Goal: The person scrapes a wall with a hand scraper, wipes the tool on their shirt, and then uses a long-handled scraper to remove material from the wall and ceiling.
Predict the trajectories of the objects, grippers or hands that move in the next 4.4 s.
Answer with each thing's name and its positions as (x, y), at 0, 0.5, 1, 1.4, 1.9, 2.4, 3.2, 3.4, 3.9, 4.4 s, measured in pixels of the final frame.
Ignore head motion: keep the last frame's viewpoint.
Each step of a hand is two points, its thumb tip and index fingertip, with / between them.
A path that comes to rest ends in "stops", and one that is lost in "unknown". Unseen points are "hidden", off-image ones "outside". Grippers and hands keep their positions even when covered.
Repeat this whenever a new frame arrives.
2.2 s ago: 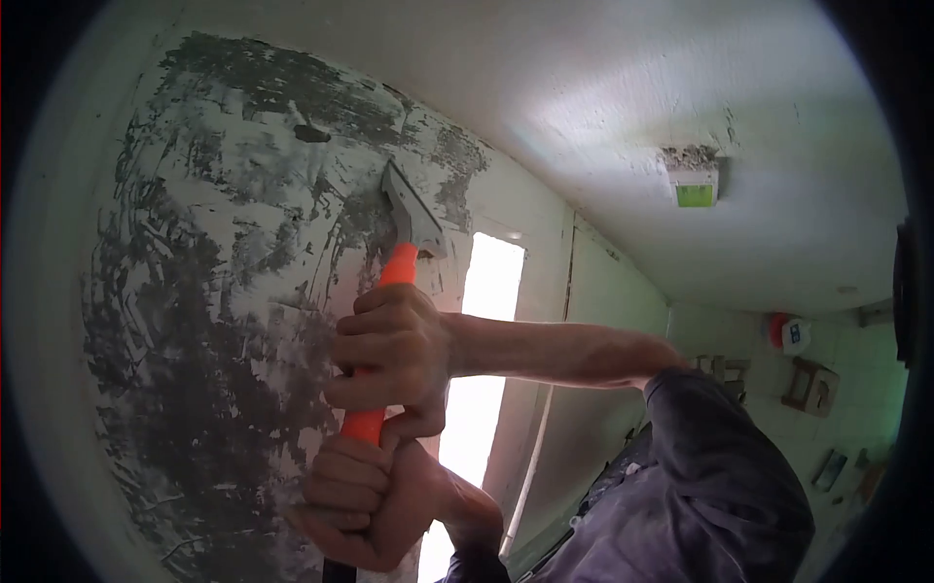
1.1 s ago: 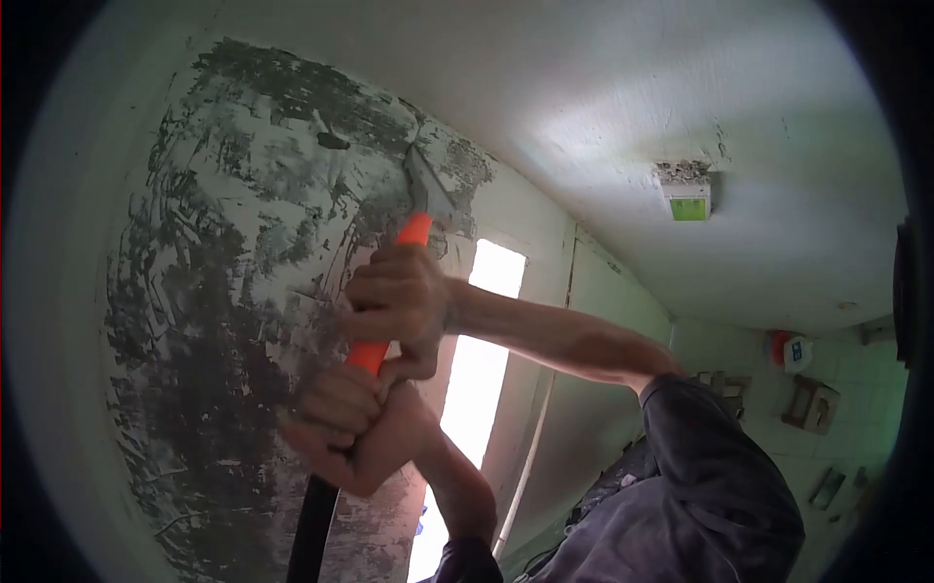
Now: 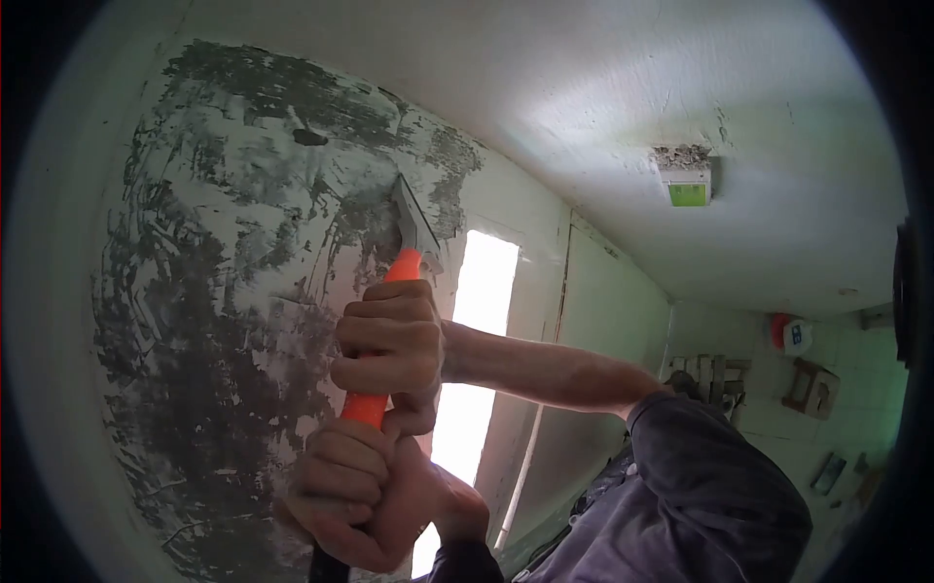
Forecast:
orange and black long-handled scraper: (359, 426) (342, 429) (351, 399) (364, 427) (368, 407) (393, 411) (396, 418) (354, 411) (340, 326) (372, 320)
left hand: (306, 533)/(344, 511) (288, 491)/(322, 488) (295, 466)/(333, 464) (323, 492)/(359, 490) (340, 459)/(379, 463) (357, 467)/(388, 467) (374, 472)/(393, 472) (327, 474)/(345, 471) (310, 358)/(323, 382) (343, 357)/(353, 371)
right hand: (365, 428)/(341, 371) (355, 412)/(342, 352) (369, 408)/(351, 342) (371, 418)/(356, 363) (390, 399)/(376, 358) (401, 399)/(395, 360) (411, 399)/(393, 370) (377, 401)/(352, 360) (369, 308)/(365, 272) (383, 321)/(384, 271)

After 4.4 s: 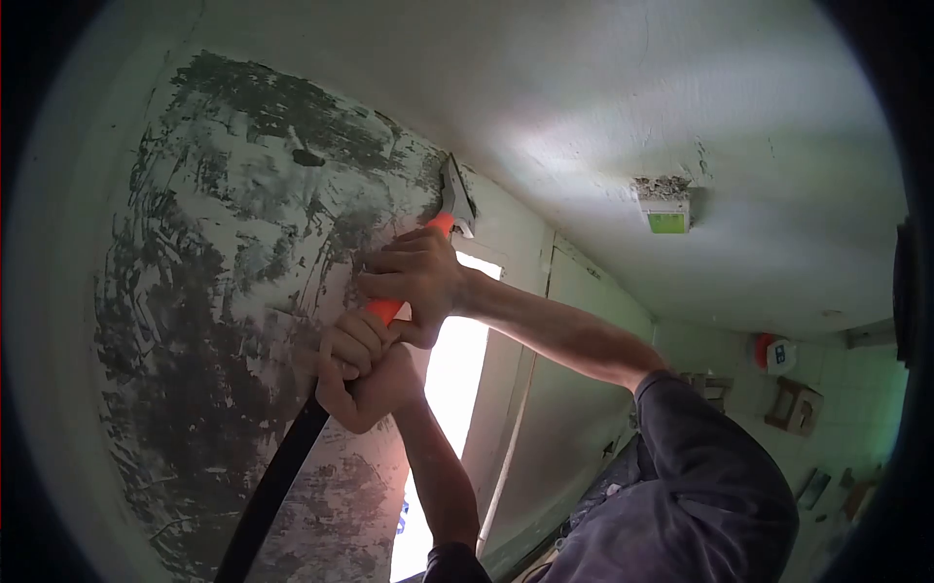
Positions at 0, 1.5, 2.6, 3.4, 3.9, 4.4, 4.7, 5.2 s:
orange and black long-handled scraper: (360, 335) (431, 398) (449, 403) (432, 409) (429, 462) (314, 546) (345, 516) (449, 523)
left hand: (335, 369)/(342, 381) (418, 423)/(431, 429) (438, 433)/(437, 450) (427, 431)/(429, 443) (417, 505)/(427, 507) outside outside (404, 570)/(426, 550)
right hand: (370, 336)/(373, 290) (439, 362)/(425, 333) (453, 392)/(434, 358) (455, 389)/(444, 360) (442, 452)/(421, 413) (344, 549)/(302, 519) (374, 493)/(348, 469) (542, 480)/(555, 460)

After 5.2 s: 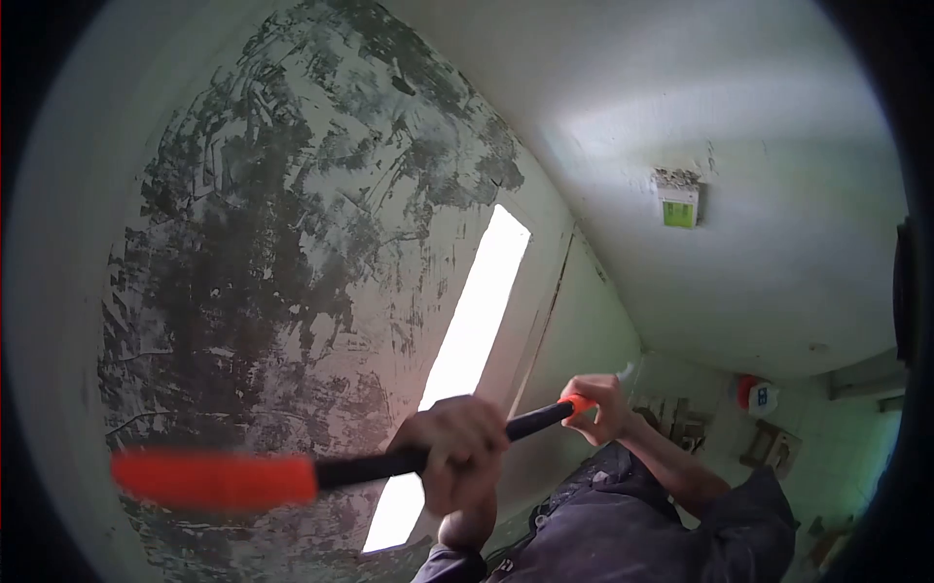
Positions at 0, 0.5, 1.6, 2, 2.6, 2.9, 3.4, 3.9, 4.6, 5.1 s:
orange and black long-handled scraper: (474, 442) (725, 413) (664, 211) (647, 155) (624, 134) (595, 38) (551, 49) (605, 103) (548, 33) (543, 40)
left hand: (445, 458)/(468, 441) (628, 427)/(626, 382) (573, 209)/(567, 194) (556, 189)/(549, 175) (518, 196)/(507, 185) (475, 162)/(464, 153) (471, 164)/(454, 160) (458, 168)/(433, 187) (454, 156)/(432, 170) (446, 167)/(431, 166)
right hand: (560, 421)/(572, 404) (702, 392)/(680, 407) (758, 191)/(749, 227) (746, 100)/(754, 144) unknown

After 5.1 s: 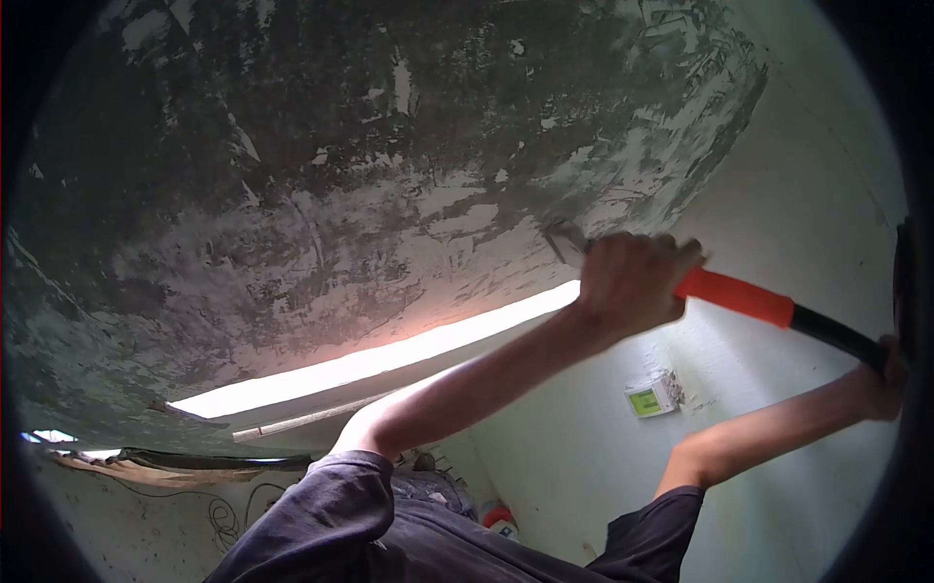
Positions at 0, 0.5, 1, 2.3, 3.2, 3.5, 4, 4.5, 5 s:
orange and black long-handled scraper: (781, 310) (774, 308) (759, 311) (762, 333) (746, 332) (681, 338) (745, 340) (706, 350) (726, 343)
left hand: (688, 275)/(686, 263) (651, 285)/(665, 265) (629, 297)/(640, 272) (640, 300)/(645, 283) (620, 298)/(619, 288) (571, 319)/(570, 312) (599, 323)/(602, 296) (600, 305)/(585, 310) (587, 328)/(596, 301)

